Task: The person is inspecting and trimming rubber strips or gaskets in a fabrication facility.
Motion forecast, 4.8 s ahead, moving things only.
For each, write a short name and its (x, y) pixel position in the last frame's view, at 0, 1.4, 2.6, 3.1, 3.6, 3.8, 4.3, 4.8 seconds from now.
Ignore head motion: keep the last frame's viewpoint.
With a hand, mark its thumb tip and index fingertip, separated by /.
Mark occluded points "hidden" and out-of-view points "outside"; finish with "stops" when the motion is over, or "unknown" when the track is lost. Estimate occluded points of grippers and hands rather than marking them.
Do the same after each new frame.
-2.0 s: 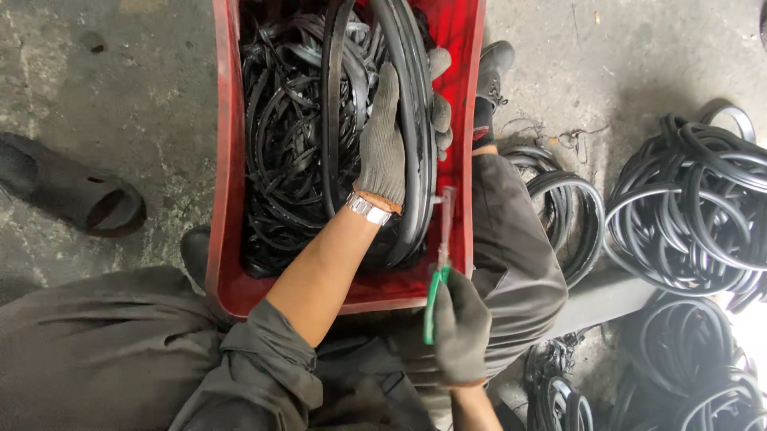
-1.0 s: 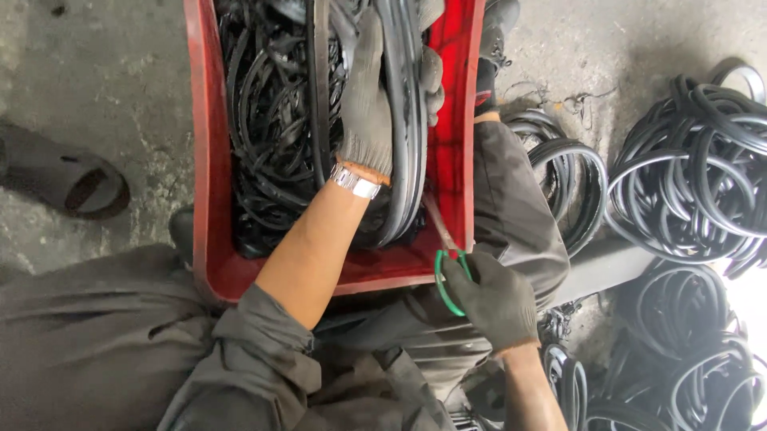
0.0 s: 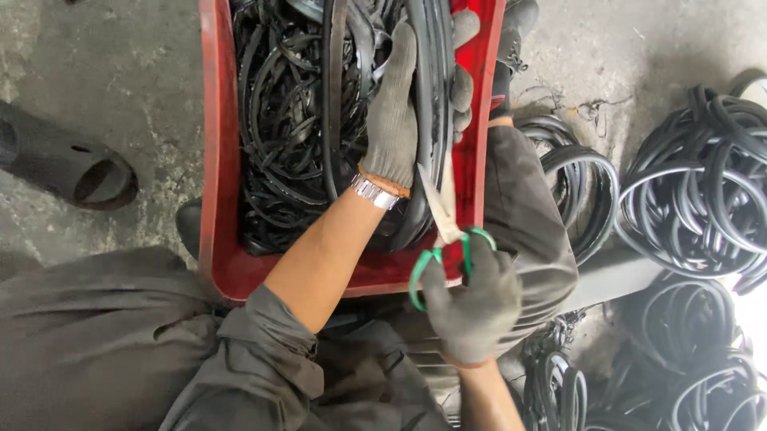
green-handled scissors: (449, 233) (449, 246) (439, 229) (444, 241) (446, 228) (443, 222) (443, 215) (480, 207)
black rubber gasket ring: (429, 96) (434, 96) (433, 86) (443, 95) (443, 95) (440, 93) (437, 90) (465, 93)
left hand: (396, 30)/(468, 24) (389, 21)/(471, 30) (406, 26)/(465, 53) (417, 35)/(479, 41) (420, 44)/(481, 39) (415, 42)/(475, 38) (412, 45)/(470, 42) (443, 67)/(497, 74)
right hand: (438, 255)/(473, 232) (439, 271)/(468, 246) (425, 251)/(460, 235) (433, 266)/(463, 245) (430, 248)/(464, 234) (428, 242)/(464, 228) (427, 235)/(460, 223) (473, 227)/(484, 210)

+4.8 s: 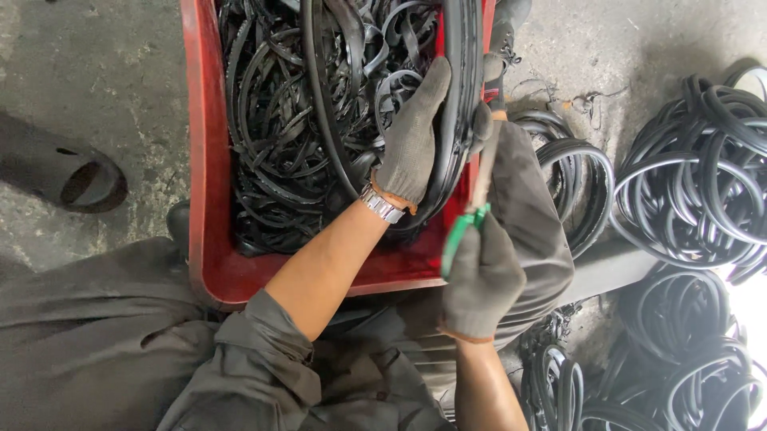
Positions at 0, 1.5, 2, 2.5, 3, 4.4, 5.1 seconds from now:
green-handled scissors: (476, 206) (434, 212) (434, 235) (433, 253) (442, 216) (469, 222) (443, 249)
black rubber gasket ring: (459, 90) (419, 91) (420, 87) (416, 88) (430, 91) (436, 92) (418, 95)
left hand: (436, 64)/(492, 69) (387, 45)/(451, 48) (380, 17)/(443, 36) (379, 10)/(437, 43) (403, 47)/(464, 45) (407, 47)/(465, 64) (367, 6)/(451, 30)
right hand: (468, 226)/(479, 208) (418, 238)/(455, 220) (433, 257)/(441, 235) (421, 279)/(455, 254) (423, 241)/(466, 223) (459, 246)/(476, 230) (444, 268)/(452, 251)

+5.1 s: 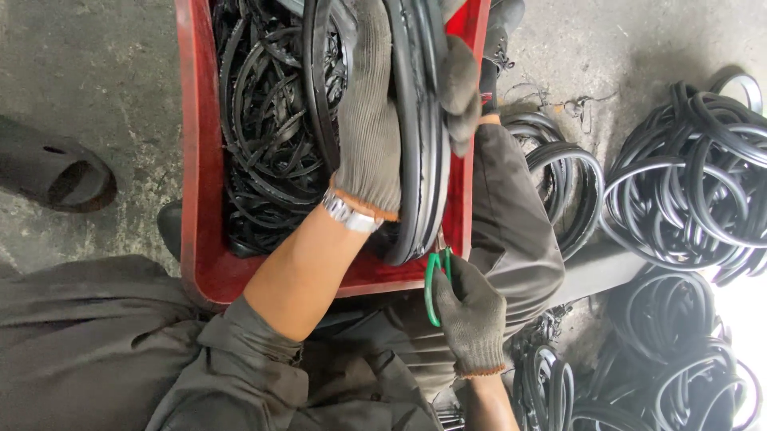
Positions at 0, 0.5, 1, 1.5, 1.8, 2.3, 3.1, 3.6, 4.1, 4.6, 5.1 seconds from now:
green-handled scissors: (440, 253) (440, 255) (424, 248) (426, 241) (430, 238) (430, 233) (430, 226) (430, 219) (427, 202) (423, 190) (421, 176)
black rubber gasket ring: (419, 102) (417, 92) (413, 98) (412, 100) (412, 101) (409, 101) (405, 99) (405, 87) (397, 69) (396, 61) (393, 62)
left hand: (370, 14)/(453, 38) (379, 18)/(451, 33) (376, 21)/(437, 27) (369, 28)/(430, 76) (371, 25)/(429, 84) (366, 27)/(422, 89) (366, 33)/(420, 90) (370, 35)/(436, 24) (370, 44)/(433, 37) (366, 46)/(426, 38) (366, 49)/(427, 41)
right hand: (441, 271)/(449, 254) (433, 278)/(459, 260) (412, 270)/(446, 253) (413, 264)/(449, 249) (415, 259)/(449, 246) (415, 254)/(447, 242) (416, 249)/(447, 236) (417, 241)/(451, 228) (417, 233)/(451, 221) (412, 217)/(445, 208) (411, 205)/(446, 198)

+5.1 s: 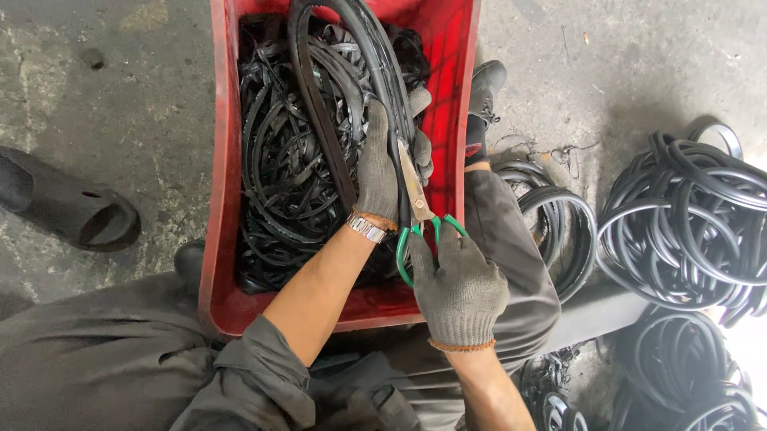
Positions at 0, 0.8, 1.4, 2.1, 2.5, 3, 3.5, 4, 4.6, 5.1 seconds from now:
green-handled scissors: (421, 210) (443, 260) (426, 273) (417, 249) (444, 277) (427, 271) (423, 260) (424, 251) (427, 228) (427, 201)
black rubber gasket ring: (395, 117) (398, 132) (415, 132) (398, 140) (403, 148) (407, 149) (403, 149) (404, 149) (408, 147) (410, 144)
left hand: (373, 107)/(424, 101) (343, 63)/(408, 66) (371, 58)/(434, 78) (373, 80)/(413, 110) (372, 88)/(418, 128) (378, 100)/(423, 133) (374, 99)/(419, 130) (376, 98)/(420, 140) (385, 101)/(424, 139) (388, 109)/(428, 137)
right hand: (413, 235)/(443, 229) (445, 288)/(455, 262) (407, 295)/(448, 277) (404, 269)/(433, 255) (441, 296)/(453, 277) (417, 291)/(438, 280) (412, 280)/(440, 274) (415, 274)/(443, 264) (417, 252)/(444, 239) (417, 224)/(445, 213)

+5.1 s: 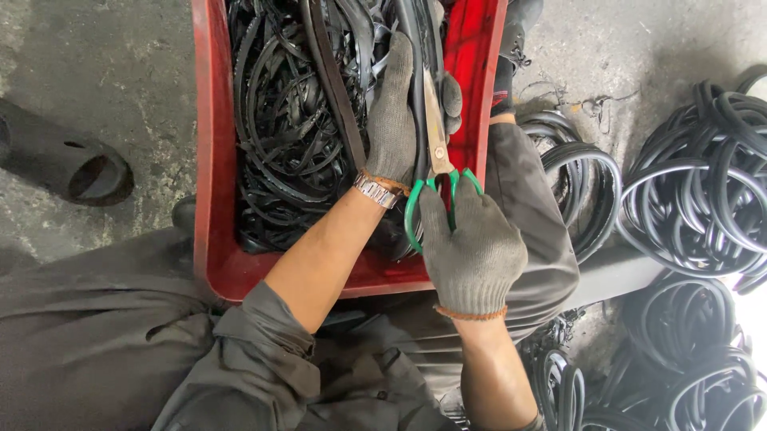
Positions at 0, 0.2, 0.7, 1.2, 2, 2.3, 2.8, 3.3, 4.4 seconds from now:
green-handled scissors: (440, 160) (451, 129) (470, 223) (438, 219) (434, 192) (421, 217) (400, 198) (425, 203) (436, 212)
black rubber gasket ring: (422, 90) (428, 95) (431, 66) (423, 78) (408, 79) (405, 78) (386, 75) (383, 73) (419, 81)
left hand: (396, 41)/(445, 81) (406, 45)/(454, 26) outside/(442, 3) (392, 15)/(446, 34) (374, 14)/(433, 47) (369, 2)/(421, 25) outside outside/(387, 2) (390, 27)/(441, 34)
right hand: (427, 189)/(460, 176) (448, 161)/(460, 150) (467, 251)/(450, 231) (422, 244)/(456, 219) (424, 212)/(443, 195) (408, 241)/(441, 217) (381, 220)/(420, 205) (415, 222)/(431, 208) (421, 236)/(454, 219)

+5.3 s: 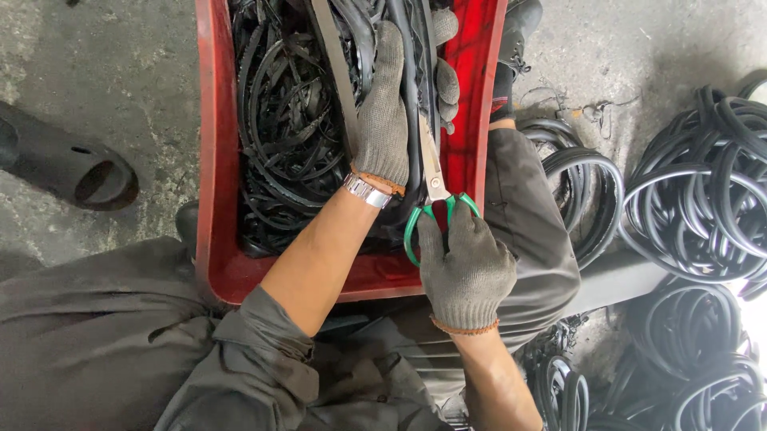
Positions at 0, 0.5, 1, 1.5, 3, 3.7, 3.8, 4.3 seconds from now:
green-handled scissors: (436, 189) (440, 155) (445, 117) (448, 111) (405, 199) (421, 214) (421, 218) (419, 205)
black rubber gasket ring: (417, 84) (415, 82) (414, 84) (410, 83) (388, 66) (399, 77) (401, 81) (402, 90)
left hand: (394, 35)/(444, 35) (391, 46)/(449, 42) (394, 57)/(443, 55) (389, 77)/(418, 70) outside/(408, 28) (367, 19)/(407, 39) (371, 25)/(411, 43) (374, 37)/(424, 63)
right hand: (421, 212)/(449, 205) (424, 183)/(462, 168) (436, 148)/(467, 151) (449, 141)/(460, 150) (389, 223)/(430, 204) (411, 236)/(439, 213) (408, 240)/(440, 216) (405, 230)/(442, 207)

